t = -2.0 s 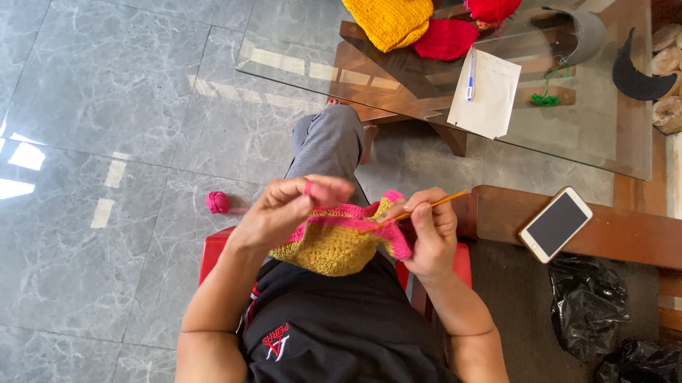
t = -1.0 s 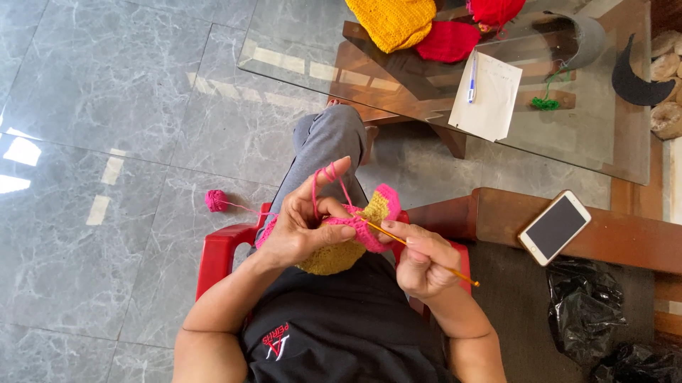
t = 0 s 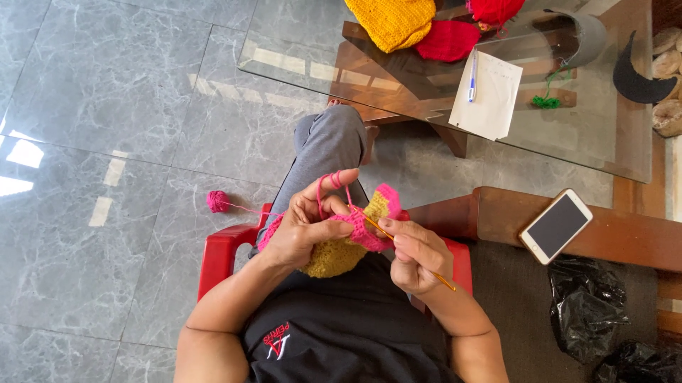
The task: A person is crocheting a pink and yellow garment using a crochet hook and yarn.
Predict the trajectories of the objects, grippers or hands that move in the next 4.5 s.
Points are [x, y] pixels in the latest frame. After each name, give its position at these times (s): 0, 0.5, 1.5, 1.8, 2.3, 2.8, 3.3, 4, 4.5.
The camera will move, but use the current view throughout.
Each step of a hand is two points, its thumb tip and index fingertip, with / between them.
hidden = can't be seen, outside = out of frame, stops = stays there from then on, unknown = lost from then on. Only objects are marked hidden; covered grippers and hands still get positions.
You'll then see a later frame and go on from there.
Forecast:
orange crochet hook: [407, 249] [412, 257] [398, 235] [411, 222] [424, 222] [375, 235] [424, 244] [412, 218] [379, 242]
left hand: [351, 230]/[351, 173] [334, 228]/[343, 187] [365, 234]/[353, 165] [362, 233]/[360, 170] [358, 231]/[359, 180] [360, 224]/[352, 173] [348, 229]/[345, 208] [341, 205]/[336, 217] [367, 235]/[340, 167]
right hand: [401, 254]/[398, 243] [420, 270]/[409, 255] [389, 240]/[390, 232] [431, 225]/[420, 219] [442, 218]/[426, 218] [368, 235]/[368, 229] [435, 245]/[414, 235] [418, 210]/[406, 213] [367, 252]/[364, 242]

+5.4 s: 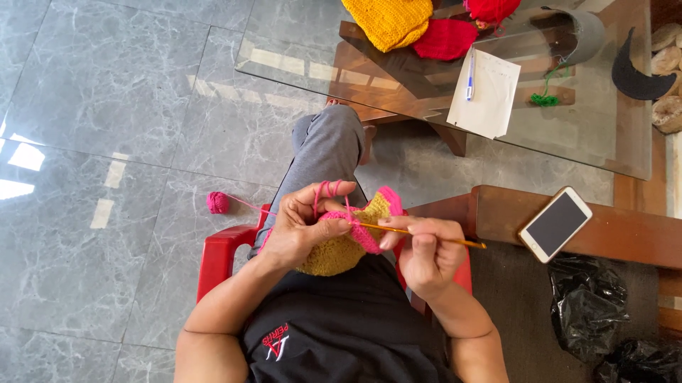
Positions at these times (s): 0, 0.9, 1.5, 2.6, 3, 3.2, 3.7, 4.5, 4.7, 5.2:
orange crochet hook: [418, 234] [392, 241] [393, 236] [406, 245] [411, 225] [389, 212] [400, 206] [402, 213] [407, 215] [410, 215]
left hand: [349, 226]/[347, 184] [367, 245]/[346, 166] [356, 229]/[348, 172] [344, 232]/[352, 193] [348, 234]/[353, 195] [368, 232]/[366, 188] [323, 212]/[333, 217] [359, 221]/[352, 176] [343, 208]/[358, 208] [357, 247]/[356, 179]
right hand: [427, 236]/[414, 233] [391, 244]/[386, 237] [390, 243]/[387, 233] [407, 253]/[397, 241] [418, 228]/[403, 224] [399, 210]/[386, 210] [418, 196]/[404, 201] [410, 217]/[401, 210] [413, 220]/[404, 214] [433, 211]/[418, 207]

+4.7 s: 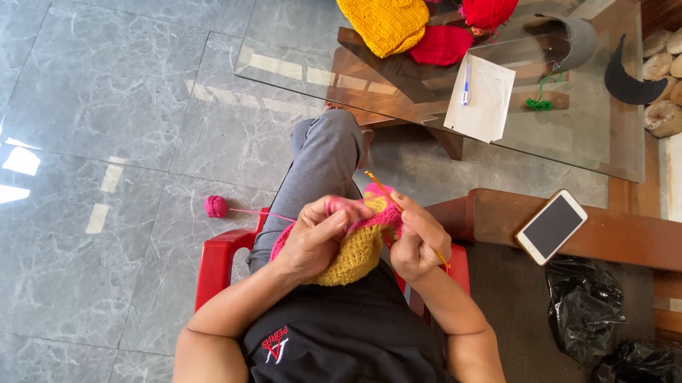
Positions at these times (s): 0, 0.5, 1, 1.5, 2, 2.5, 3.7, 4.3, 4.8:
orange crochet hook: [407, 218] [409, 218] [418, 222] [391, 252] [408, 255] [401, 217] [412, 212] [367, 229] [413, 250]
left hand: [344, 212]/[358, 211] [357, 250]/[356, 182] [351, 235]/[353, 188] [349, 221]/[341, 180] [344, 222]/[338, 179] [355, 227]/[348, 171] [350, 232]/[350, 185] [352, 219]/[337, 175] [345, 220]/[338, 195]
right hand: [413, 223]/[404, 217] [432, 214]/[418, 210] [435, 220]/[421, 219] [368, 253]/[375, 242] [406, 265]/[400, 245] [416, 214]/[403, 213] [437, 206]/[420, 208] [371, 240]/[358, 235] [419, 260]/[404, 245]

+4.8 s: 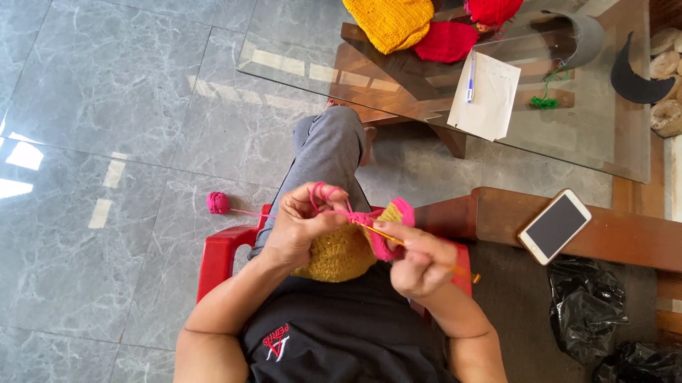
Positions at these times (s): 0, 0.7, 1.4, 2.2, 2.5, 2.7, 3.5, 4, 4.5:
pink and yellow crocheted garment: [343, 249] [341, 224] [307, 185] [328, 190] [329, 189] [329, 191] stops
orange crochet hook: [416, 249] [390, 214] [371, 187] [389, 196] [399, 192] [404, 196] [399, 203] [399, 204] [400, 209]
left hand: [347, 218]/[340, 192] [356, 224]/[363, 187] [333, 228]/[318, 154] [280, 175]/[304, 137] [319, 189]/[313, 159] [307, 223]/[292, 241] [253, 197]/[269, 214] [301, 212]/[305, 230] [332, 186]/[321, 195]
right hand: [421, 259]/[406, 244] [415, 156]/[402, 166] [369, 177]/[362, 185] [386, 188]/[379, 196] [395, 185]/[386, 193] [403, 184]/[394, 192] [398, 194]/[389, 203] [399, 195]/[388, 204] [404, 200]/[392, 208]

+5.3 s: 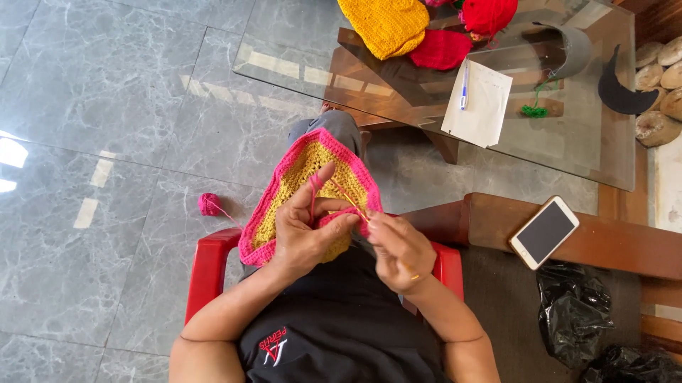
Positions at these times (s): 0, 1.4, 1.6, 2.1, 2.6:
orange crochet hook: [373, 226] [400, 234] [400, 219] [397, 222] [370, 232]
left hand: [356, 218]/[330, 161] [356, 237]/[356, 203] [356, 232]/[357, 204] [331, 265]/[353, 183] [361, 230]/[343, 176]
right hand: [368, 235]/[366, 226] [414, 238]/[397, 230] [419, 216]/[403, 216] [415, 216]/[402, 216] [364, 238]/[362, 234]

